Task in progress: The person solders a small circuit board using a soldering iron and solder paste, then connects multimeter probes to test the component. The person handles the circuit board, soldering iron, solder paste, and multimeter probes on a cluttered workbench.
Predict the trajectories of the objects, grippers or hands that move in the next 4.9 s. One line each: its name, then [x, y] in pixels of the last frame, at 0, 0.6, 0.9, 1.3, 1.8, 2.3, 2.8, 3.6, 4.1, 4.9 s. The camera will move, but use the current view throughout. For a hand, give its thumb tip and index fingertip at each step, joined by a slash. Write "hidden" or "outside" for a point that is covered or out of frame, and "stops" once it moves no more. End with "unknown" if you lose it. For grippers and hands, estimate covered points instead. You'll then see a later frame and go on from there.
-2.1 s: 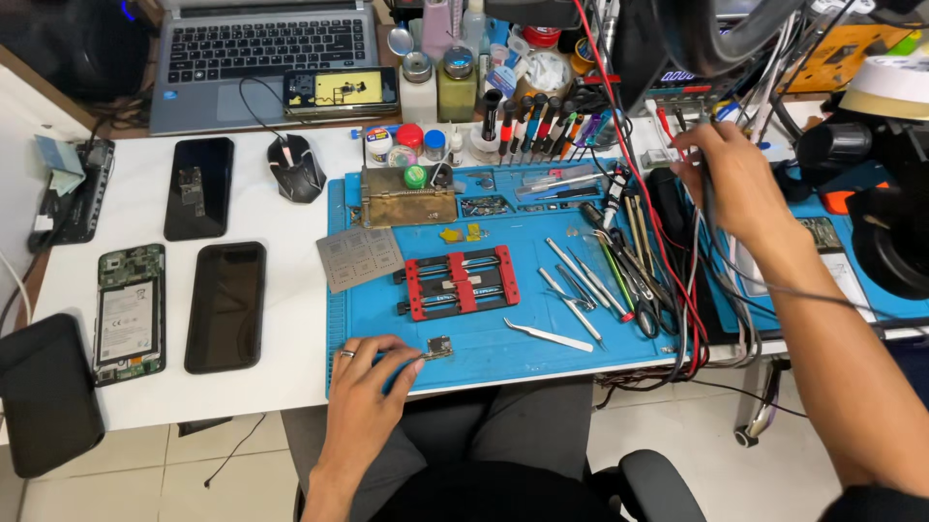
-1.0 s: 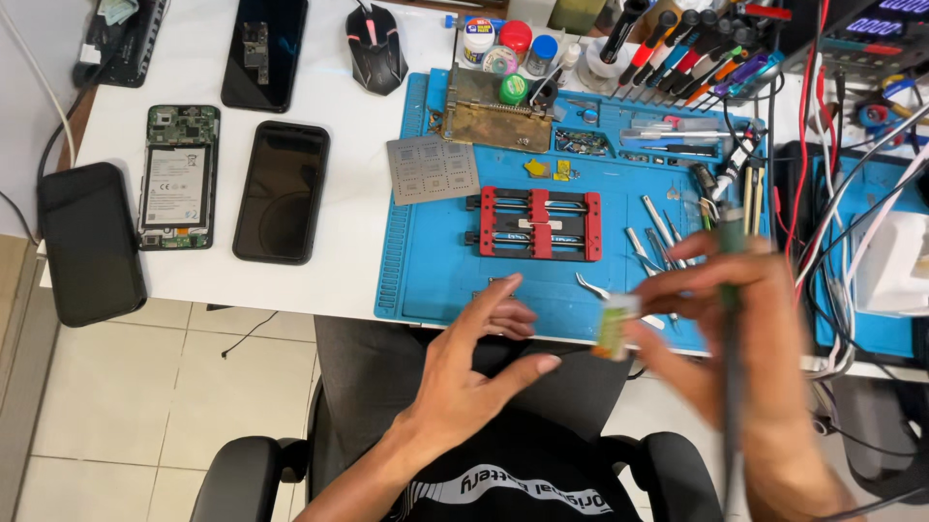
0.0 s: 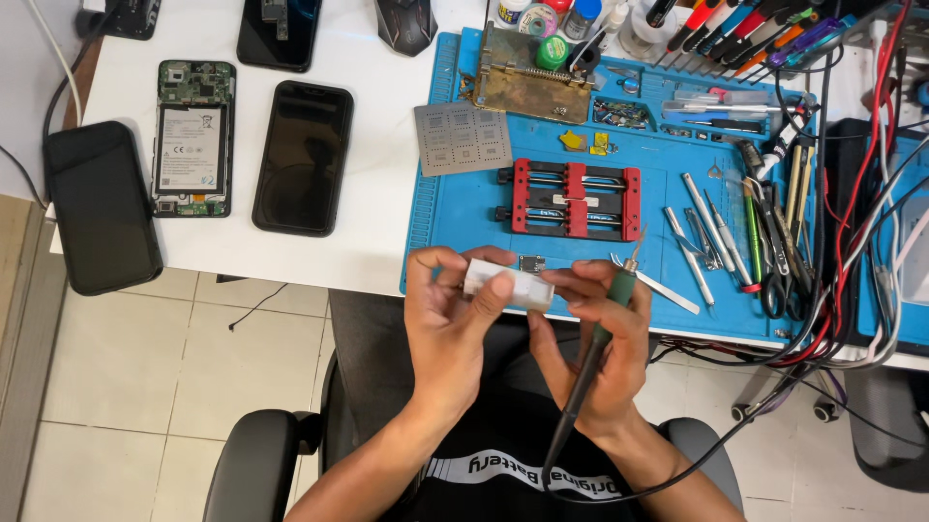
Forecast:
green-grip soldering iron: [598, 345] [631, 338] [639, 360] [636, 384] [570, 360] [622, 355] [636, 341] [536, 319] [520, 316] [544, 356]
small green and white solder paste box: [509, 286] [528, 316] [531, 324] [525, 343] [490, 284] [456, 266] [467, 258] [463, 278] [457, 283] [464, 287]
left hand: [503, 280]/[463, 274] [527, 328]/[529, 299] [518, 325]/[524, 304] [529, 360]/[527, 325] [506, 283]/[507, 251] [470, 249]/[456, 253] [478, 289]/[475, 241] [457, 293]/[438, 278] [454, 288]/[465, 267] [452, 290]/[473, 269]
right hand: [536, 321]/[573, 310] [573, 312]/[592, 293] [600, 333]/[601, 285] [574, 359]/[600, 329] [504, 360]/[545, 321] [595, 324]/[598, 280] [580, 320]/[590, 303] [486, 308]/[504, 283] [479, 301]/[487, 279] [512, 340]/[522, 321]

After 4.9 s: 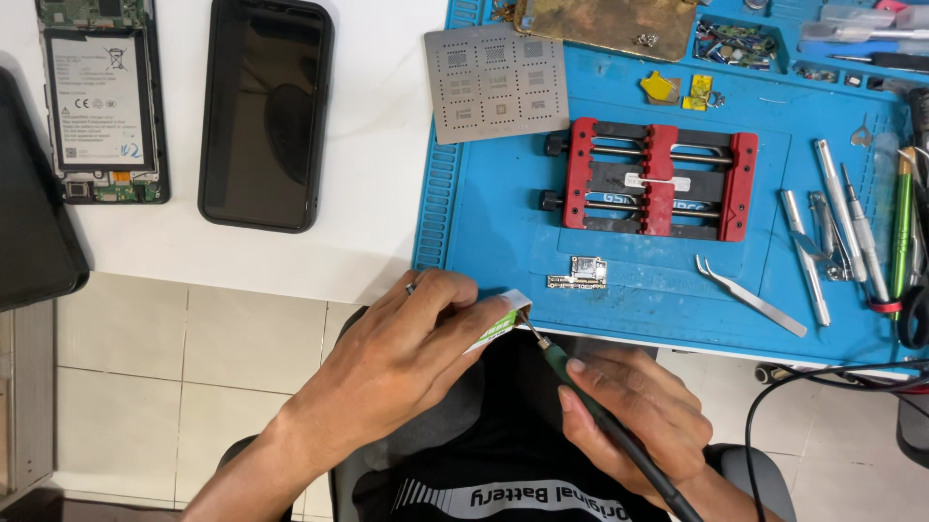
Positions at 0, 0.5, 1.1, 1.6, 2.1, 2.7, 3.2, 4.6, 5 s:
green-grip soldering iron: [607, 422] [629, 427] [659, 392] [658, 387] [656, 388] [655, 385] [655, 384] [663, 387] [663, 385]
small green and white solder paste box: [496, 322] [501, 320] [515, 305] stops
left hand: [479, 323]/[511, 299] [484, 320]/[517, 294] [520, 306]/[504, 292] [518, 307]/[511, 286] [518, 307]/[512, 285] [517, 314]/[521, 279] [517, 313]/[519, 282] [508, 310]/[513, 279] [508, 317]/[516, 283]
right hand: [561, 392]/[575, 366] [578, 403]/[591, 377] [615, 353]/[632, 334] [618, 352]/[632, 338] [618, 352]/[631, 334] [616, 348]/[631, 332] [616, 342]/[632, 329] [622, 354]/[636, 332] [621, 349]/[635, 330]

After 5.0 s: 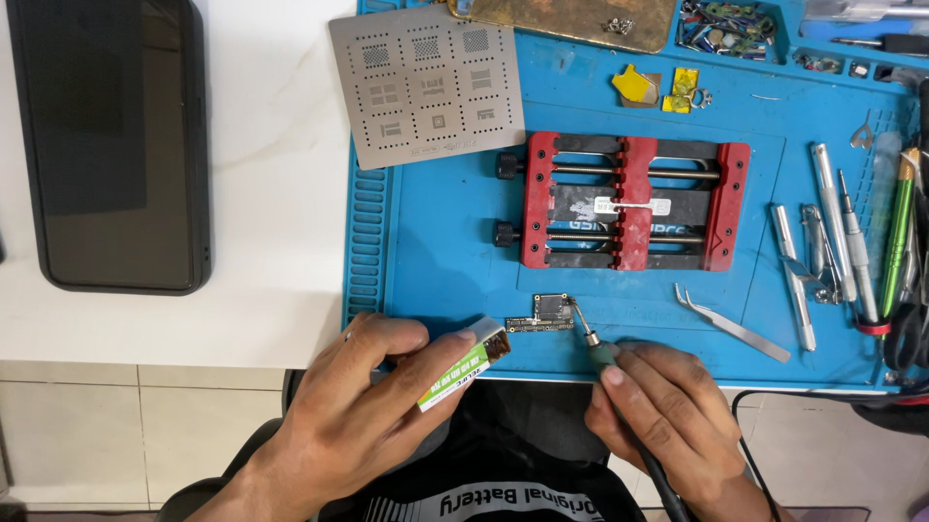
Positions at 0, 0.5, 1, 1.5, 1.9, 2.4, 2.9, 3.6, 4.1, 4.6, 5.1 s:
green-grip soldering iron: [637, 435] [701, 425] [809, 400] outside [918, 430] [902, 405] [894, 424] [883, 412] [876, 413] [723, 502] [638, 482]
right hand: [591, 389]/[606, 370] [673, 412]/[689, 383] [801, 404]/[850, 356] outside [914, 388]/outside [904, 370]/outside [894, 372]/[913, 329] [881, 371]/[901, 328] [876, 369]/[895, 327] [654, 450]/[657, 406] [564, 444]/[568, 400]

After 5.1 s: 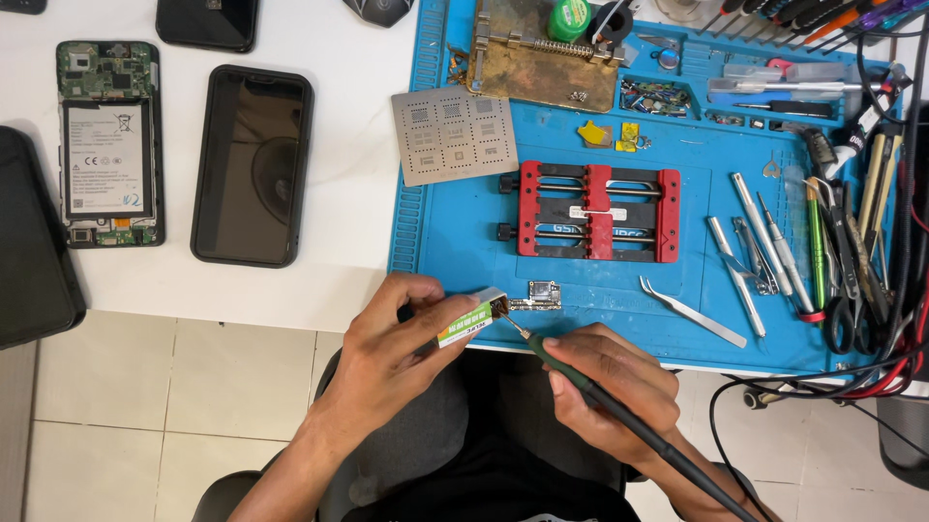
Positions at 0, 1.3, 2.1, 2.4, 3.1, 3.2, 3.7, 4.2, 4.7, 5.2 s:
green-grip soldering iron: [605, 402] [612, 399] [607, 396] [611, 395] [610, 406] [585, 405] [630, 388] [615, 386] stops
right hand: [549, 377]/[551, 343] [582, 369]/[583, 351] [578, 365]/[579, 350] [581, 364]/[583, 349] [572, 380]/[579, 354] [550, 382]/[548, 356] [593, 367]/[597, 343] [584, 355]/[585, 337] [585, 353]/[585, 336] [587, 361]/[592, 339]

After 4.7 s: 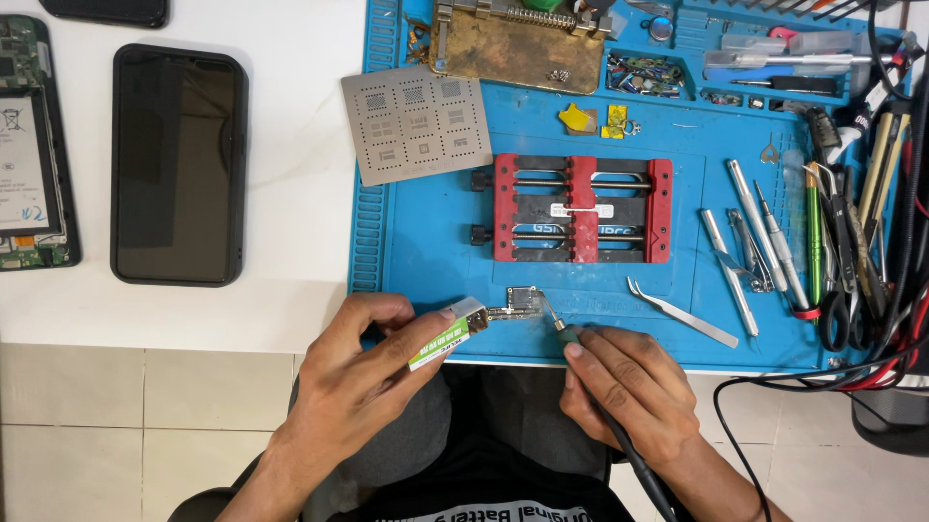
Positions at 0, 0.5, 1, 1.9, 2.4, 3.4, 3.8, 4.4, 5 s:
green-grip soldering iron: [601, 403] [607, 405] [563, 421] [598, 403] [602, 402] [597, 409] [598, 406] [597, 428] [784, 345]
right hand: [568, 366]/[568, 349] [571, 376]/[576, 351] [516, 389]/[509, 360] [564, 366]/[566, 346] [566, 366]/[570, 349] [560, 369]/[563, 350] [567, 373]/[568, 353] [561, 416]/[574, 384] [774, 325]/[816, 285]

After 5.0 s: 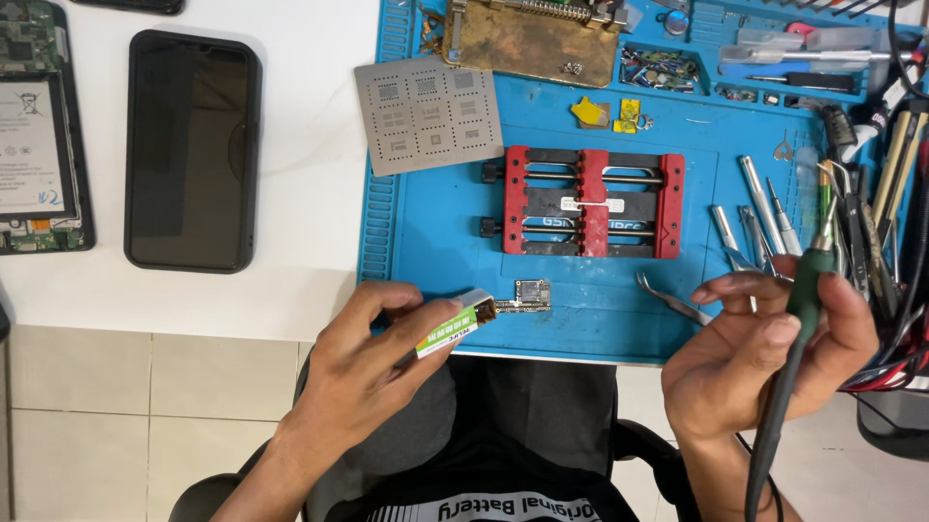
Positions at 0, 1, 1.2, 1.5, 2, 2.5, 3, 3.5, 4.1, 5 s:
green-grip soldering iron: [793, 341] [786, 349] [782, 350] [733, 372] [592, 442] [581, 427] [587, 429] [600, 405] [592, 398] [591, 397]
small green and white solder paste box: [454, 325] [391, 309] [411, 314] [456, 339] stops
left hand: [450, 332]/[450, 306] [414, 324]/[379, 284] [431, 325]/[402, 285] [457, 348]/[450, 320] [454, 345]/[455, 322] [455, 344]/[457, 319] [455, 341]/[458, 321] [456, 340]/[453, 315] stops
right hand: [783, 320]/[826, 281] [772, 327]/[809, 288] [769, 329]/[804, 287] [717, 337]/[748, 303] [536, 410]/[548, 376] [520, 399]/[528, 363] [517, 395]/[522, 357] [562, 366]/[571, 348] [557, 356]/[563, 339] [557, 355]/[563, 338]

